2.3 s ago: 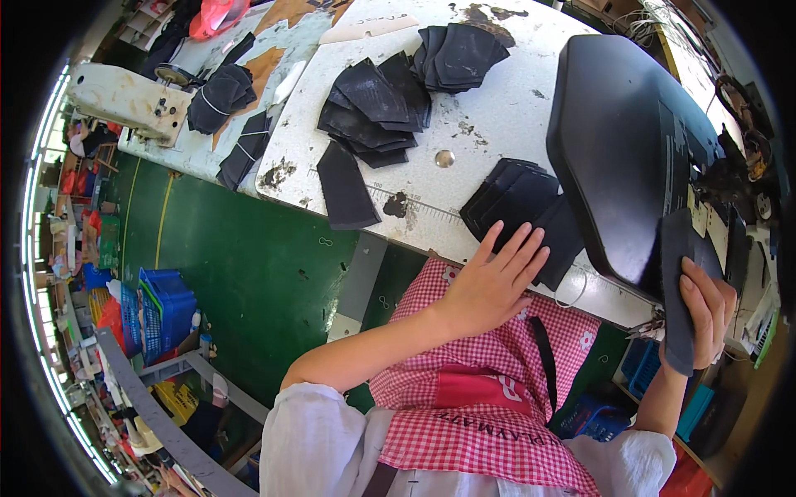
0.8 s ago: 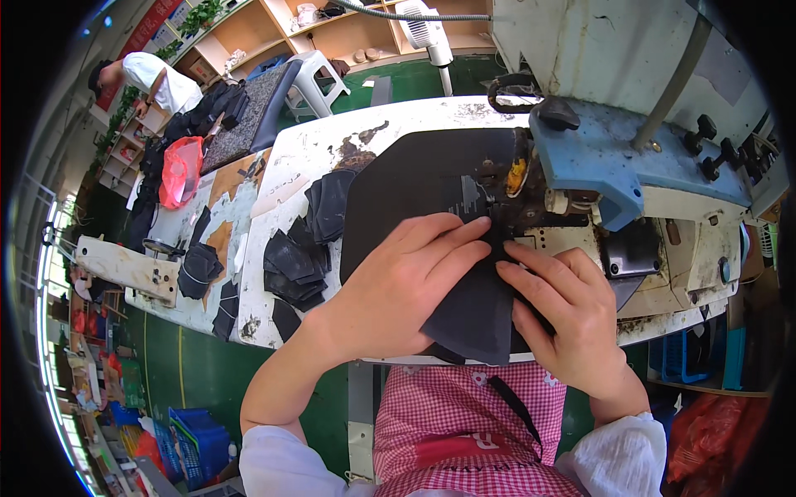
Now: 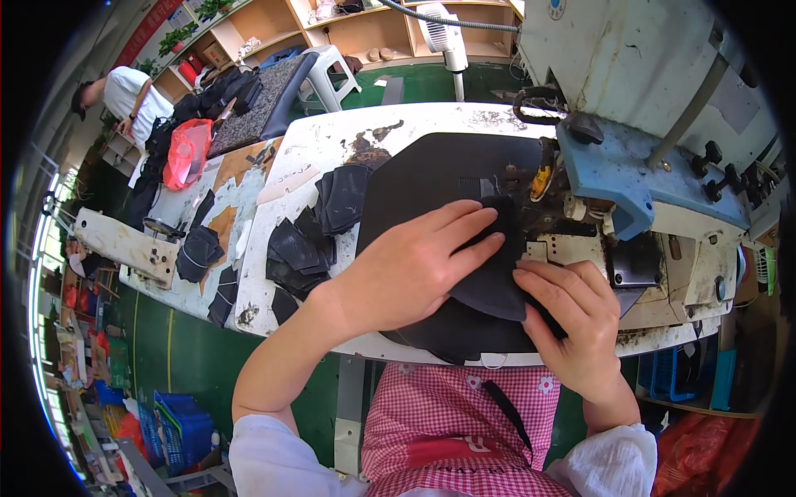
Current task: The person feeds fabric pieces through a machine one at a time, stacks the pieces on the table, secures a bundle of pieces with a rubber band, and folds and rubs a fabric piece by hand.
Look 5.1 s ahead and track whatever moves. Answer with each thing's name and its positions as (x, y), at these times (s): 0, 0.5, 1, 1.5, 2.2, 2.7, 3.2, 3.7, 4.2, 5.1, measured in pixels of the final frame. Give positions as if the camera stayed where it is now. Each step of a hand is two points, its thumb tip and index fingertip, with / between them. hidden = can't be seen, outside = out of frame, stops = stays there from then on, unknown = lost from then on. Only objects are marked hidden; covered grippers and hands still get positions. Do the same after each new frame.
black fabric piece: (493, 267) (494, 250) (498, 208) (354, 109) (258, 306) stops
black fabric piece: hidden hidden (445, 357) (441, 346) (477, 443) (496, 324) (492, 301) (487, 284) (501, 247) (482, 165)
left hand: (443, 275)/(497, 237) (450, 287)/(501, 256) (458, 245)/(503, 214) (339, 123)/(358, 91) (432, 449)/(430, 420) (460, 309)/(489, 267) (450, 295)/(490, 245) (436, 284)/(493, 243) (451, 283)/(498, 241) (451, 185)/(491, 167)
right hand: (525, 308)/(524, 273) (534, 301)/(535, 284) (450, 395)/(437, 373) (463, 368)/(456, 339) (535, 447)/(518, 447) (529, 322)/(514, 289) (521, 312)/(516, 277) (519, 315)/(518, 271) (530, 311)/(529, 280) (457, 372)/(459, 333)

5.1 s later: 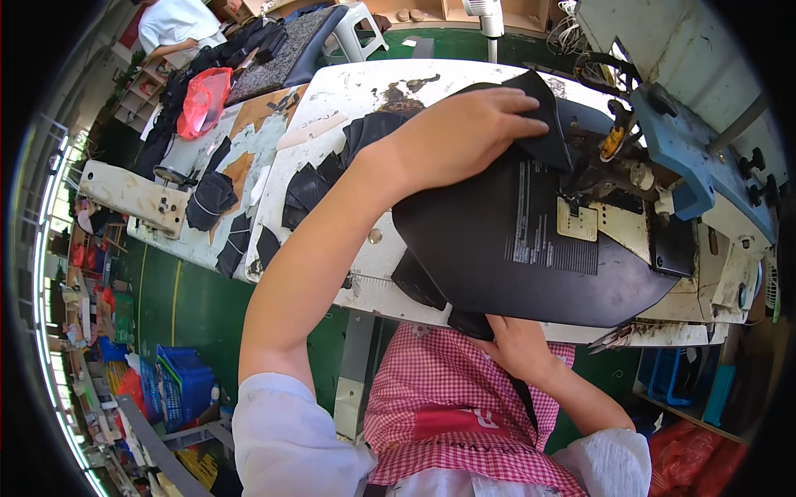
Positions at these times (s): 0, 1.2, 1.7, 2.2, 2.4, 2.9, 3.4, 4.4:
black fabric piece: (537, 122) (269, 258) stops
black fabric piece: (471, 323) (533, 291) (528, 274) (527, 254) (526, 238) (545, 206) (546, 165) (276, 248)
left hand: (498, 139)/(542, 127) (485, 294)/(545, 242) (492, 282)/(543, 217) (478, 243)/(546, 213) (470, 227)/(542, 199) (493, 237)/(549, 205) (487, 189)/(546, 178) (378, 301)/(383, 258)
right hand: (475, 340)/(483, 298) (568, 304)/(563, 267) (565, 283)/(563, 246) (558, 285)/(569, 244) (554, 284)/(567, 245) (547, 292)/(574, 248) (531, 368)/(528, 357) (429, 281)/(412, 250)

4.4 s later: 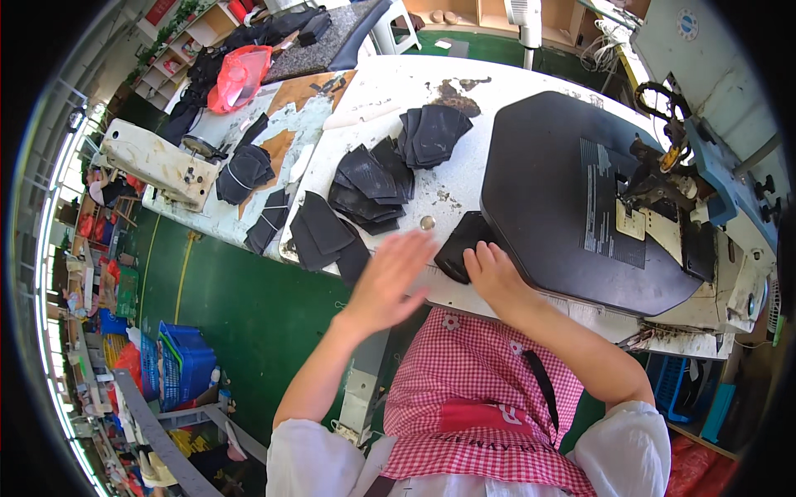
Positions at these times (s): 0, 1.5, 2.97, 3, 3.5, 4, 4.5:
black fabric piece: (463, 247) (601, 279) (600, 225) (600, 223) (603, 196) (599, 166) (570, 123)
left hand: (422, 289)/(436, 245) (560, 250)/(603, 223) (551, 232)/(605, 209) (551, 229)/(605, 207) (552, 195)/(604, 191) (567, 186)/(604, 169) (544, 151)/(574, 130)
right hand: (471, 273)/(460, 241) (624, 292)/(620, 242) (619, 279)/(626, 236) (618, 278)/(626, 237) (613, 269)/(626, 238) (621, 269)/(630, 241) (619, 299)/(631, 281)

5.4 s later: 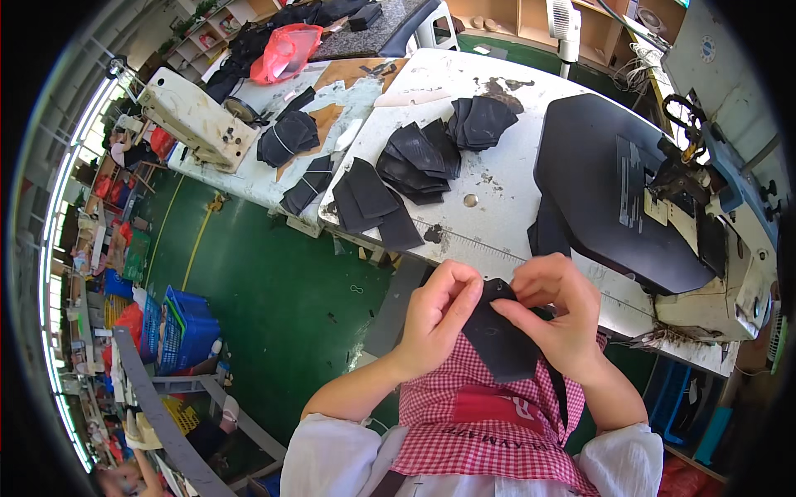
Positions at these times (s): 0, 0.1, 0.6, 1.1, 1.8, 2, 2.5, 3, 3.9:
black fabric piece: (500, 333) (502, 327) (487, 329) (473, 354) (390, 313) (368, 301) (361, 207) stops
black fabric piece: (398, 226) (398, 226) (398, 226) (398, 226) (398, 226) (398, 226) (439, 243) (417, 308) (465, 389)
left hand: (478, 287)/(480, 285) (486, 292)/(492, 278) (478, 311)/(482, 302) (479, 343)/(474, 330) (437, 408)/(430, 400) (370, 281)/(359, 275) (352, 226)/(347, 206) (416, 299)/(425, 291) (463, 368)/(468, 351)
right hand: (498, 306)/(514, 257) (499, 301)/(509, 287) (488, 292)/(485, 281) (482, 339)/(494, 332) (495, 414)/(496, 407) (488, 377)/(491, 369) (471, 279)/(455, 257) (451, 332)/(442, 308) (488, 361)/(484, 349)

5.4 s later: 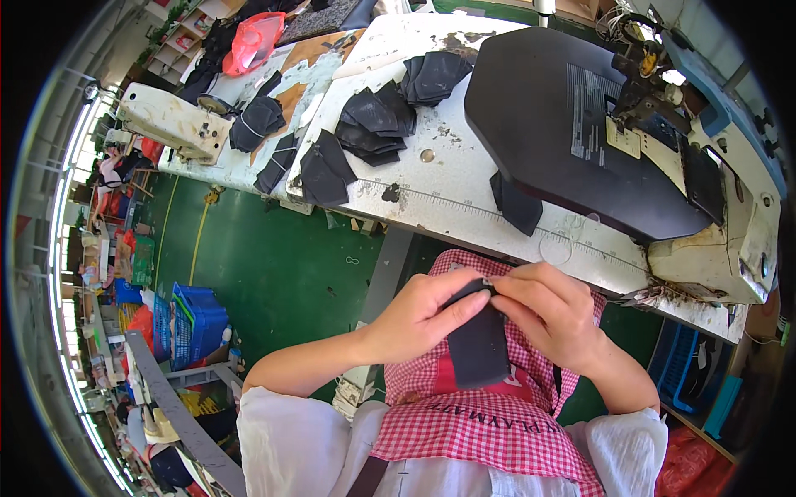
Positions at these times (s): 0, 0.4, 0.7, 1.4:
black fabric piece: (476, 334) (505, 330) (487, 351) (481, 373)
left hand: (487, 312)/(484, 298) (501, 301)/(488, 301) (498, 318)/(486, 315) (485, 365)/(512, 325)
right hand: (492, 305)/(496, 282) (514, 287)/(521, 274) (504, 300)/(513, 293) (502, 368)/(513, 363)

